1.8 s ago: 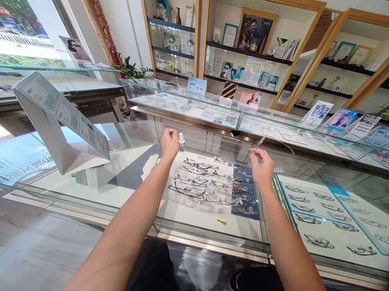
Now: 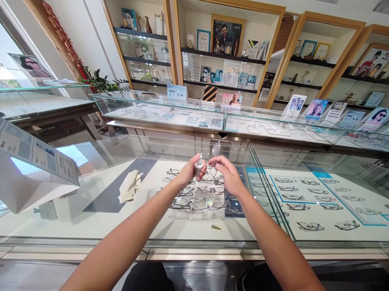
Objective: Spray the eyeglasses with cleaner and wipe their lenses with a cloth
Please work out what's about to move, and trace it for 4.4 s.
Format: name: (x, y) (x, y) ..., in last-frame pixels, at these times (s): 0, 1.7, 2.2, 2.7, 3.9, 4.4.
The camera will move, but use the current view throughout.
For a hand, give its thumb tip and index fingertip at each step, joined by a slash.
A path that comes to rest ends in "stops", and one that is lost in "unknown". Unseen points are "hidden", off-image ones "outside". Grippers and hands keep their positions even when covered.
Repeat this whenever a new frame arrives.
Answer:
thin metal-framed eyeglasses: (215, 157) (225, 152) (227, 152) (226, 153) (217, 157) (216, 158)
small white spray bottle: (199, 165) (155, 153) stops
cream cleaning cloth: (130, 186) (130, 186) (130, 186) (127, 183) (208, 160) (210, 162)
left hand: (202, 153)/(202, 172) (164, 156)/(158, 154) (145, 158)/(126, 148) (126, 178)/(125, 178) (204, 151)/(210, 151) (208, 154)/(208, 152)
right hand: (216, 164)/(210, 164) (226, 159)/(219, 156) (228, 158)/(222, 155) (227, 160)/(221, 158) (220, 163)/(213, 163) (217, 162)/(212, 165)

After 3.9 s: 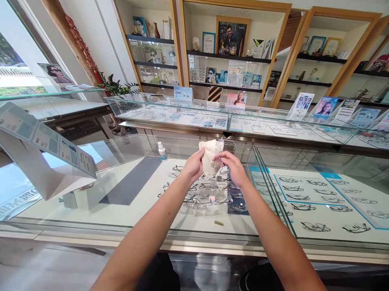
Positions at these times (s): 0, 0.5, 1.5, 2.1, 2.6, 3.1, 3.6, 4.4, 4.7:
thin metal-framed eyeglasses: (219, 154) (218, 155) (216, 156) (213, 160) (212, 161) (210, 162) (214, 160) (216, 162) (216, 169)
left hand: (206, 148)/(213, 148) (211, 151)/(211, 150) (211, 151)/(208, 152) (214, 155)/(214, 158) (216, 155)/(214, 156) (215, 154)/(213, 156) (213, 154)/(216, 154) (212, 155)/(214, 156) (218, 159)/(212, 159)
right hand: (221, 159)/(215, 160) (218, 159)/(214, 162) (214, 160)/(211, 167) (213, 162)/(211, 170) (214, 162)/(213, 169) (213, 162)/(211, 170) (218, 161)/(213, 165) (220, 162)/(217, 168) (214, 165)/(212, 173)

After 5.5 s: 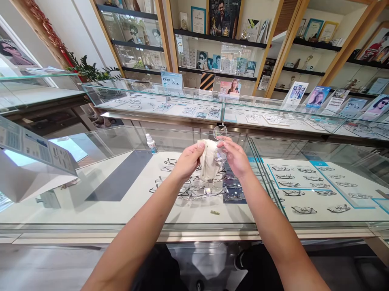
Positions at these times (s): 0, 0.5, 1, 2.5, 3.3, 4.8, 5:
thin metal-framed eyeglasses: (220, 139) (218, 140) (213, 141) (213, 143) (213, 144) (223, 140) (221, 141)
cream cleaning cloth: (208, 158) (211, 160) (207, 161) (211, 160) (211, 160) (200, 150) (214, 147)
left hand: (207, 144)/(212, 149) (212, 148)/(214, 158) (211, 147)/(215, 156) (211, 147)/(213, 154) (212, 147)/(213, 157) (192, 133)/(202, 136) (213, 142)/(218, 138)
right hand: (223, 142)/(217, 147) (220, 143)/(214, 146) (214, 147)/(206, 146) (213, 149)/(210, 150) (215, 148)/(213, 148) (221, 144)/(221, 147) (216, 147)/(215, 151)

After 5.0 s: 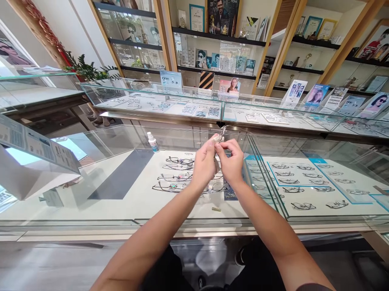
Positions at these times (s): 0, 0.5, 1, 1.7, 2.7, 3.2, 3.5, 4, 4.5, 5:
thin metal-framed eyeglasses: (221, 137) (239, 133) (224, 138) (223, 119) (225, 103) (221, 97) stops
cream cleaning cloth: (215, 144) (220, 163) (136, 158) (126, 172) stops
left hand: (214, 138)/(219, 135) (225, 150)/(226, 146) (135, 137)/(131, 149) (211, 130)/(208, 94) (214, 110)/(205, 90) (211, 105)/(200, 89) (211, 105)/(200, 88) (213, 105)/(196, 89) (213, 103)/(194, 91) (214, 103)/(193, 90)
right hand: (217, 143)/(216, 148) (234, 136)/(231, 141) (226, 137)/(223, 141) (229, 117)/(228, 125) (251, 101)/(251, 86) (244, 106)/(244, 93) (236, 111)/(243, 93) (236, 108)/(247, 95) (236, 106)/(246, 96) (234, 107)/(243, 99)

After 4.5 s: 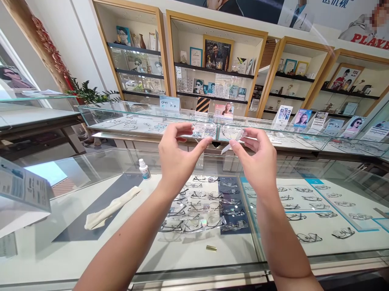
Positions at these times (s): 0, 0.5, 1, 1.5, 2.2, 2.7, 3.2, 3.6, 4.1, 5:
thin metal-framed eyeglasses: (218, 133) (216, 133) (215, 133) (218, 134) (220, 134) (221, 136) (219, 145) (219, 150) (221, 148) (222, 153)
left hand: (210, 138)/(193, 127) (211, 139)/(192, 127) (210, 138)/(191, 125) (210, 138)/(192, 125) (213, 141)/(198, 128) (211, 141)/(199, 123) (216, 150)/(211, 131) (219, 155)/(211, 134) (208, 140)/(200, 126) (214, 157)/(211, 162)
right hand: (232, 141)/(242, 131) (231, 141)/(239, 132) (238, 136)/(238, 134) (248, 132)/(242, 136) (249, 132)/(247, 132) (247, 133)/(246, 132) (229, 145)/(227, 148) (226, 148)/(226, 153) (225, 145)/(225, 148) (235, 147)/(230, 144)

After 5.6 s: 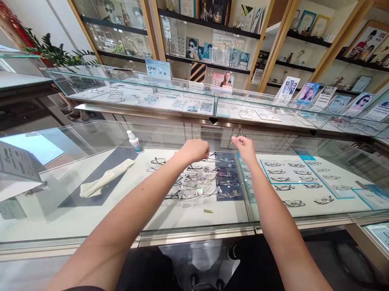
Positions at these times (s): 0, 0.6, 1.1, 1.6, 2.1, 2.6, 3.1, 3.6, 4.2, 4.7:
thin metal-framed eyeglasses: (222, 145) (218, 147) (214, 147) (214, 146) (221, 135) (207, 146) (204, 146) (207, 141) (205, 150) (194, 140)
left hand: (204, 157)/(206, 159) (200, 160)/(202, 161) (201, 154)/(203, 156) (208, 146)/(209, 148) (216, 141)/(221, 138) (207, 148)/(205, 146) (204, 148)/(202, 150) (203, 149)/(201, 152) (206, 149)/(203, 152) (195, 140)/(192, 144)
right hand: (232, 136)/(233, 145) (227, 138)/(232, 153) (222, 144)/(229, 155) (222, 143)/(226, 157) (218, 144)/(218, 145) (208, 152)/(210, 154) (213, 151)/(214, 153) (235, 136)/(233, 136) (213, 152)/(207, 145) (220, 146)/(218, 147)

